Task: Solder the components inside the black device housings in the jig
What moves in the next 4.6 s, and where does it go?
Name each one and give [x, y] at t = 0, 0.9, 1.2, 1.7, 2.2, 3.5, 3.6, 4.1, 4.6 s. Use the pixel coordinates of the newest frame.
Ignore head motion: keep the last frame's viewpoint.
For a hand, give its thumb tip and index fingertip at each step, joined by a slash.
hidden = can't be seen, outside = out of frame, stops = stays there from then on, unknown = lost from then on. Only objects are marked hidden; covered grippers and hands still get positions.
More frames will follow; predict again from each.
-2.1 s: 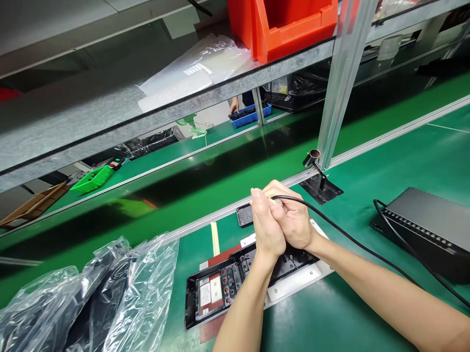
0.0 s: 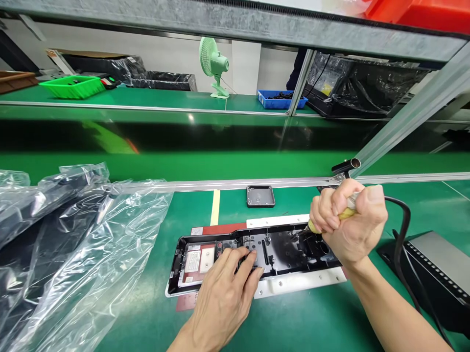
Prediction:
right hand: [353, 179]/[342, 213] [358, 182]/[342, 217] [363, 182]/[341, 217] [360, 184]/[340, 217] [360, 184]/[339, 217] [363, 186]/[339, 218] [365, 185]/[339, 218] [361, 188]/[340, 219] [359, 189]/[340, 219]

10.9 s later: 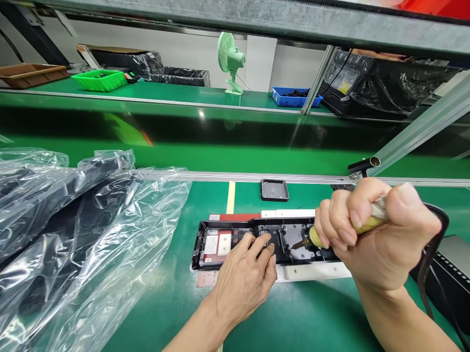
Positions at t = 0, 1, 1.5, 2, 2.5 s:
yellow-handled corded soldering iron: [345, 225] [349, 229] [361, 238] [355, 233] [346, 234]
right hand: [389, 178]/[366, 225] [374, 187]/[342, 233] [378, 199]/[353, 242] [366, 195]/[348, 239] [356, 200]/[338, 244]

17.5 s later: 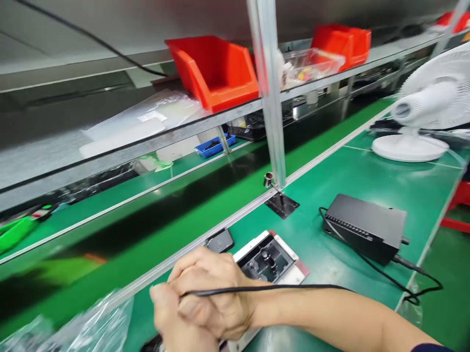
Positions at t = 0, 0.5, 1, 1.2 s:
yellow-handled corded soldering iron: [192, 311] [183, 311] stops
left hand: [162, 275]/[187, 282] [156, 286]/[191, 282] [153, 280]/[192, 290] [152, 286]/[193, 289]
right hand: [169, 337]/[161, 302] [175, 310]/[164, 313] [172, 297]/[164, 309] [170, 293]/[162, 307]

